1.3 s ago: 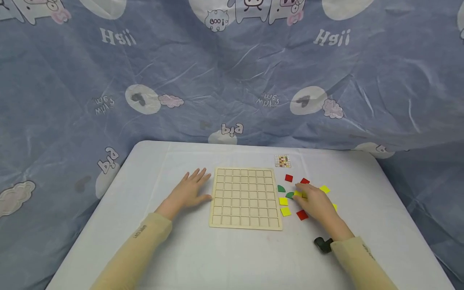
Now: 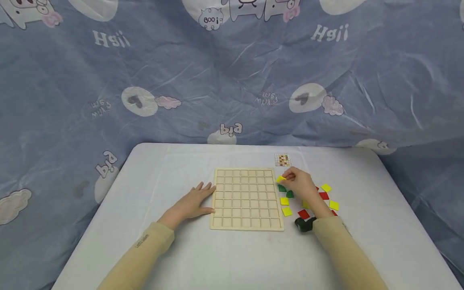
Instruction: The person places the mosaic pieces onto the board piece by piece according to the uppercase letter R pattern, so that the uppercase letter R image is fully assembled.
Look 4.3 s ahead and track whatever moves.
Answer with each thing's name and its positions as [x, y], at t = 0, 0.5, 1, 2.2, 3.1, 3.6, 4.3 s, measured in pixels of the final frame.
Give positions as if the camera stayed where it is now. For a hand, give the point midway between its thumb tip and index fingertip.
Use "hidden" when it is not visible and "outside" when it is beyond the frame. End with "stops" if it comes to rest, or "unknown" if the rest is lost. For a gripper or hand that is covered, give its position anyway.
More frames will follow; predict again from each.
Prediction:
yellow square tile: [281, 179] [240, 178] [236, 179] stops
red square tile: [289, 178] [289, 178] [289, 178] [290, 177] [262, 174] [245, 178] [244, 180]
right hand: [287, 181] [246, 178] [242, 179] [294, 177] [268, 174] [251, 176] [249, 178]

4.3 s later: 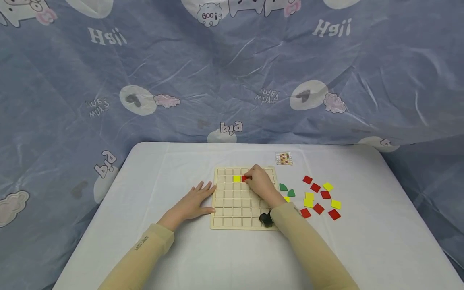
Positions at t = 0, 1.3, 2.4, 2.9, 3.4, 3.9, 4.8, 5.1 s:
yellow square tile: [309, 203] [309, 203] [269, 179] [254, 177] stops
right hand: [249, 178] [310, 206] [274, 179] [260, 176] [259, 177] [282, 177] [298, 200] [295, 194]

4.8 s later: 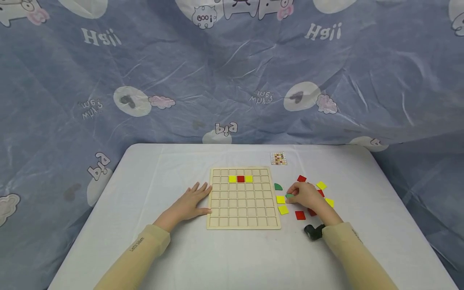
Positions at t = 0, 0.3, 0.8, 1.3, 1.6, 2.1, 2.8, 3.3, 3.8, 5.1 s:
green quarter-circle tile: [289, 196] [285, 193] [259, 174] [256, 178] stops
red square tile: [302, 179] [302, 179] [302, 179] [302, 179] [302, 179] [302, 179] [301, 179] [301, 179] [268, 181] [258, 186]
right hand: [292, 199] [290, 193] [266, 175] [262, 178] [262, 178] [276, 172] [308, 179] [306, 180] [274, 180] [286, 181]

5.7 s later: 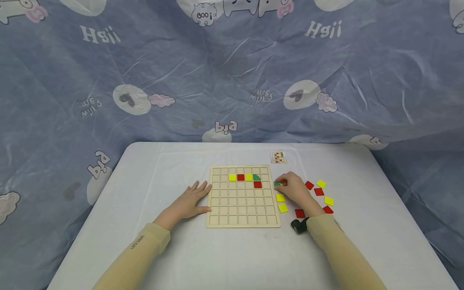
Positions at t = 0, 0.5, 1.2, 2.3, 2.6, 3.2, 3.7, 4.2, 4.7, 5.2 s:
green quarter-circle tile: [278, 184] [278, 184] [260, 191] stops
yellow square tile: [280, 198] [280, 198] [280, 198] [280, 198] [280, 197] [280, 198] [272, 189] [253, 188] [249, 192] [250, 192]
right hand: [281, 185] [283, 185] [267, 190] [280, 187] [284, 197] [285, 199] [277, 189] [258, 187] [254, 190] [261, 189]

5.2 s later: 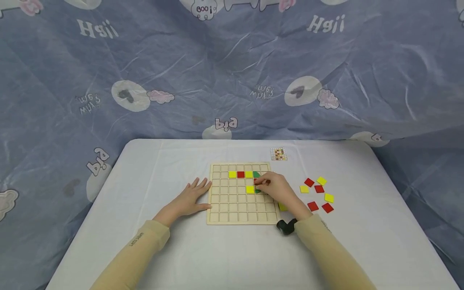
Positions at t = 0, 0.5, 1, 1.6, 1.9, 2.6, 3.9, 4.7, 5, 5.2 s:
red square tile: [313, 206] [313, 206] [313, 205] [310, 202] [293, 192] [243, 189] stops
right hand: [261, 186] [302, 193] [315, 207] [309, 206] [295, 196] [249, 187] [281, 181] [309, 191] stops

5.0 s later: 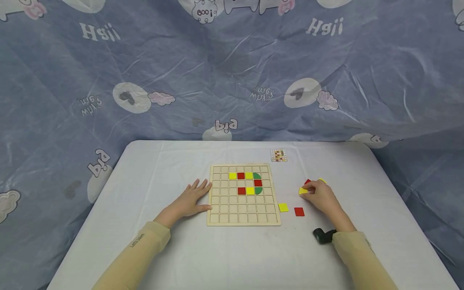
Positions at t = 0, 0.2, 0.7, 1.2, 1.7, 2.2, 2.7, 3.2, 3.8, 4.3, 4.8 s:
yellow square tile: [304, 191] [302, 191] [274, 185] [240, 186] [234, 191] stops
red square tile: [307, 181] [307, 181] [307, 181] [307, 181] [307, 181] [307, 181] [308, 182] [309, 182] [306, 182] [270, 178] [239, 181]
right hand: [308, 193] [307, 194] [281, 185] [246, 186] [238, 189] [243, 186] [286, 177] [314, 182] [309, 183] [275, 178] [244, 179]

